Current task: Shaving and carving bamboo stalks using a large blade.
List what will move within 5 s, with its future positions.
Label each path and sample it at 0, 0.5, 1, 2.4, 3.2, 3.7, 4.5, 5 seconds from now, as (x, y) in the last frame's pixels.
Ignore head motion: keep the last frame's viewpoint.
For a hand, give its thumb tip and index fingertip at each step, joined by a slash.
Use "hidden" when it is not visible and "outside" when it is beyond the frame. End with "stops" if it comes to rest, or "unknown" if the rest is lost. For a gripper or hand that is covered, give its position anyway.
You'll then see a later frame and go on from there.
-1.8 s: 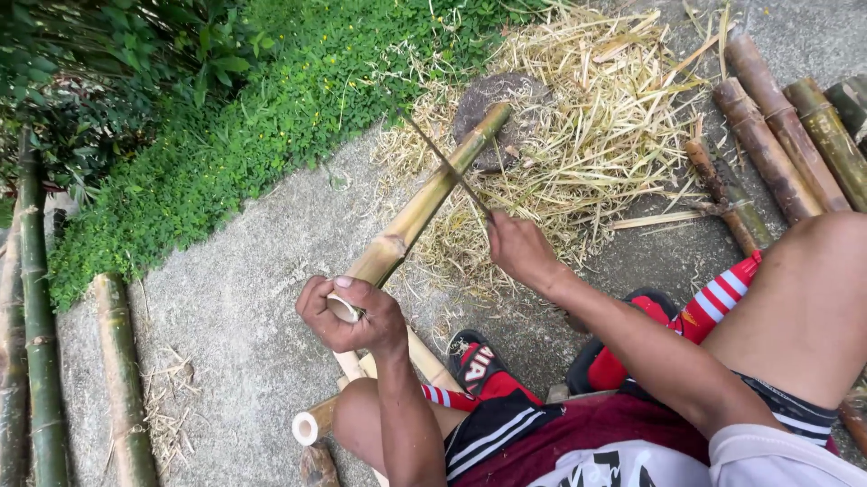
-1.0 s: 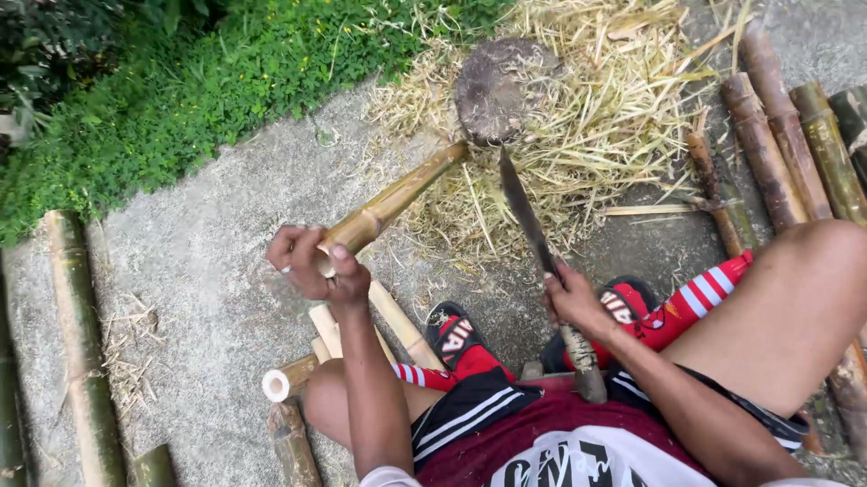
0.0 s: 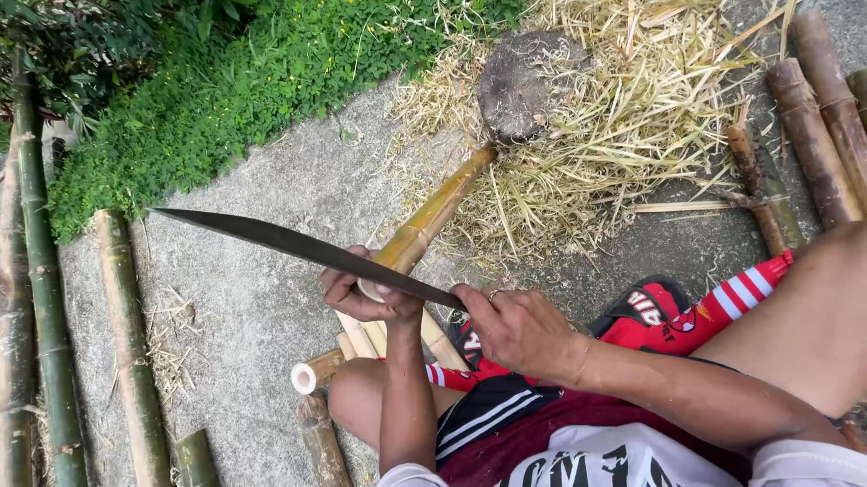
short bamboo stalk: (427, 222) (437, 219) (436, 220) (429, 216) (426, 217) (422, 215) (413, 210) (403, 208)
machete: (332, 257) (335, 238) (378, 215) (329, 250) (415, 190) (355, 227) (362, 219) (418, 171)
left hand: (381, 290)/(354, 278) (388, 270)/(365, 264) (391, 274)/(367, 272) (381, 283)/(359, 280) (364, 264)/(350, 258) (358, 265)/(353, 263) (354, 260)/(338, 248) (330, 256)/(325, 251)
right hand: (477, 324)/(461, 287) (486, 301)/(464, 267) (491, 285)/(480, 261) (477, 307)/(457, 275) (493, 261)/(486, 242) (469, 281)/(453, 258) (471, 273)/(458, 252) (494, 235)/(488, 226)

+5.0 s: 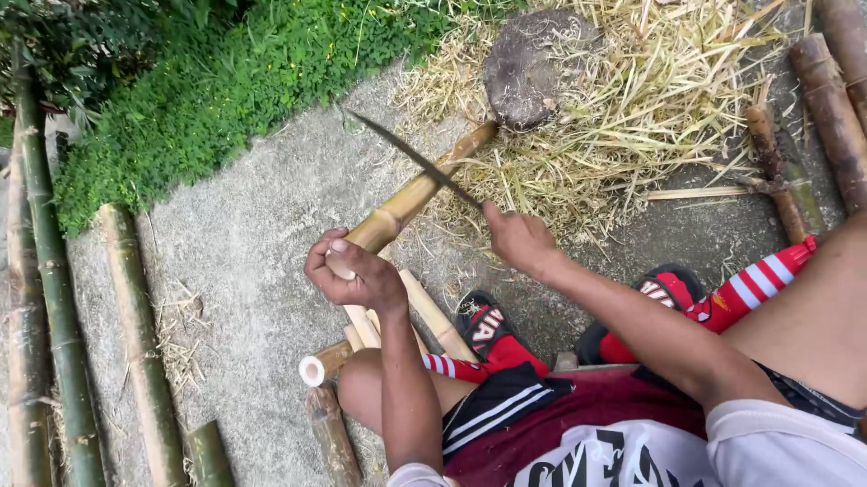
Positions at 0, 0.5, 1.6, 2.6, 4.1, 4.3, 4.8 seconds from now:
short bamboo stalk: (409, 202) (385, 194) (434, 213) (429, 212) (435, 207) (430, 206) (428, 218)
machete: (423, 164) (501, 141) (359, 249) (336, 252) (332, 238) (320, 245) (364, 228)
left hand: (337, 253)/(331, 248) (337, 239)/(286, 222) (409, 286)/(377, 275) (405, 279)/(372, 263) (408, 273)/(379, 271) (393, 275)/(365, 271) (395, 281)/(374, 273)
right hand: (502, 227)/(496, 218) (542, 228)/(531, 200) (490, 303)/(486, 281) (486, 300)/(472, 272) (492, 309)/(464, 270) (477, 298)/(451, 266) (487, 293)/(463, 265)

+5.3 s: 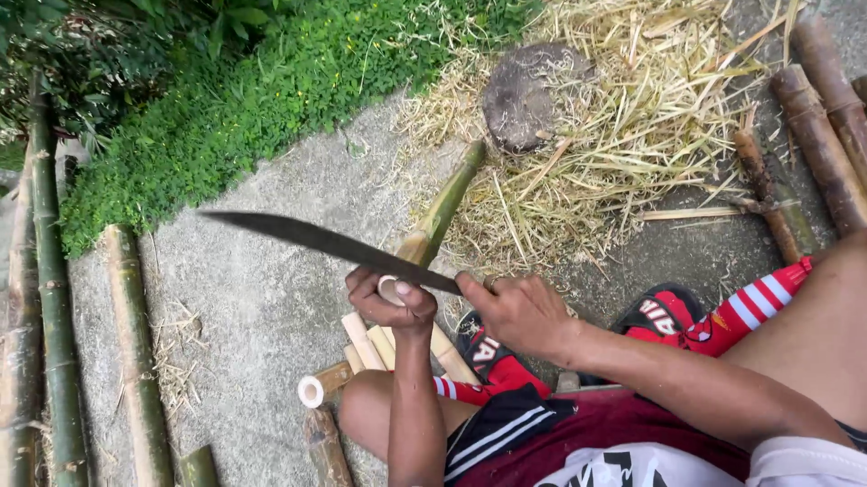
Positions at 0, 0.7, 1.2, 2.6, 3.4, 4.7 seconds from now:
machete: (349, 249) (347, 241) (390, 216) (390, 224) (456, 186) (371, 222)
left hand: (399, 281)/(377, 276) (404, 281)/(374, 277) (390, 285)/(365, 285) (389, 289)/(368, 273) (386, 284)/(364, 264) (388, 278)/(369, 275)
right hand: (488, 298)/(467, 270) (486, 297)/(467, 264) (491, 278)/(471, 254) (500, 280)/(480, 258) (530, 241)/(521, 226) (485, 279)/(468, 249)

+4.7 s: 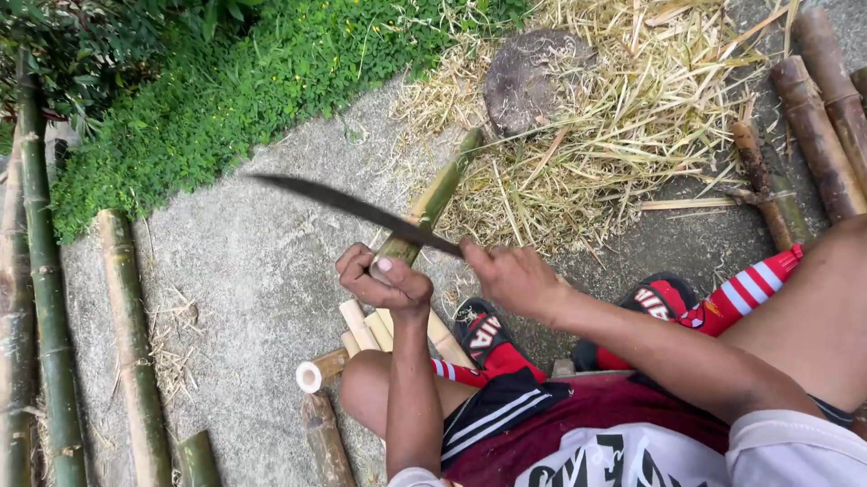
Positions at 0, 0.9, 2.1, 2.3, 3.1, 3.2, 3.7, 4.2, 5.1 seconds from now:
machete: (373, 214) (405, 201) (352, 234) (373, 214) (378, 212) (360, 232) (391, 207) (389, 202) (381, 210)
left hand: (390, 267)/(371, 265) (381, 264)/(365, 264) (370, 257)/(358, 264) (372, 264)/(359, 262) (381, 274)/(367, 273) (378, 270)/(366, 268) stops
right hand: (487, 270)/(469, 241) (493, 261)/(482, 243) (473, 294)/(451, 265) (478, 270)/(464, 247) (484, 272)/(468, 248) (476, 289)/(457, 261) (486, 259)/(473, 240) (481, 255)/(472, 236) (478, 257)/(470, 244)

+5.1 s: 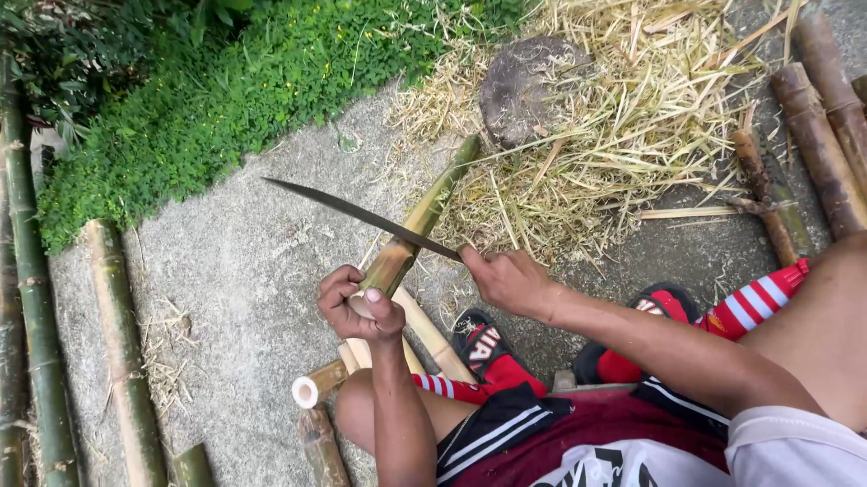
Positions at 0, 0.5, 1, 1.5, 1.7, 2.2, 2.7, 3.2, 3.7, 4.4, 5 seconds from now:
short bamboo stalk: (416, 226) (416, 220) (415, 241) (440, 247) (441, 249) (437, 248) (433, 250) (437, 246) (431, 243) (451, 252) (439, 250)
machete: (377, 221) (432, 179) (508, 199) (378, 261) (348, 268) (346, 276) (385, 243) (342, 281) (445, 201) (350, 285) (341, 296)
left hand: (369, 291)/(353, 293) (362, 284)/(345, 285) (339, 295)/(337, 263) (397, 299)/(364, 294) (397, 303)/(364, 300) (391, 308)/(365, 302) (389, 301)/(363, 296) (393, 307)/(363, 303) (384, 305)/(356, 299) (433, 322)/(395, 310) (412, 318)/(373, 306)
right hand: (478, 269)/(470, 256) (503, 236)/(498, 231) (544, 265)/(530, 241) (503, 340)/(493, 316) (484, 347)/(484, 321) (484, 341)/(483, 319) (495, 311)/(506, 303) (495, 333)/(493, 313) (524, 269)/(532, 262) (494, 342)/(496, 340) (487, 334)/(498, 331)

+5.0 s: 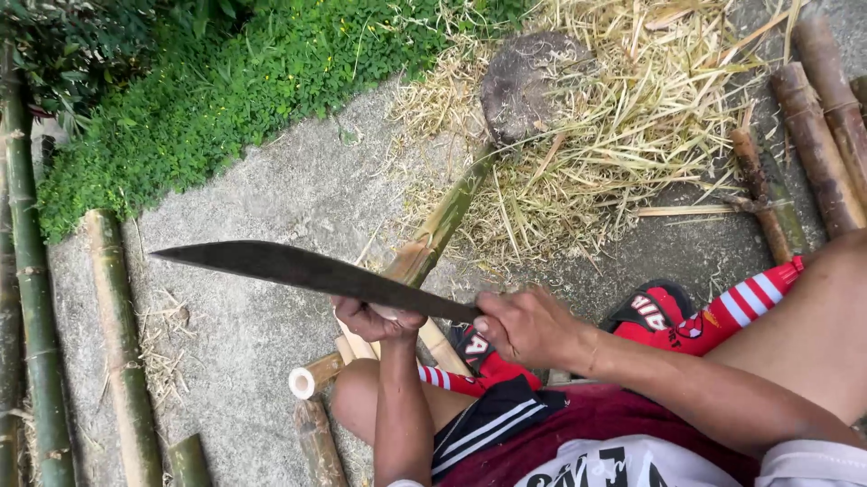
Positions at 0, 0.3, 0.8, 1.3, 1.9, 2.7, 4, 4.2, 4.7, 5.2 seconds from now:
machete: (336, 277) (350, 271) (459, 187) (381, 236) (383, 235) (435, 180) (378, 228) (337, 267) (388, 223) (373, 249)
left hand: (406, 298)/(367, 287) (389, 292)/(358, 288) (388, 292)/(358, 284) (398, 303)/(365, 298) (385, 301)/(354, 293) (385, 308)/(358, 292) (385, 290)/(364, 284) (388, 297)/(364, 286) (381, 287)/(359, 283) (390, 289)/(366, 285)
right hand: (479, 317)/(491, 315) (476, 308)/(488, 303) (515, 237)/(523, 265) (479, 288)/(490, 298) (477, 278)/(490, 286) (504, 242)/(509, 250) (476, 283)/(484, 287) (467, 312)/(481, 309) (479, 276)/(490, 282) (479, 301)/(485, 302)

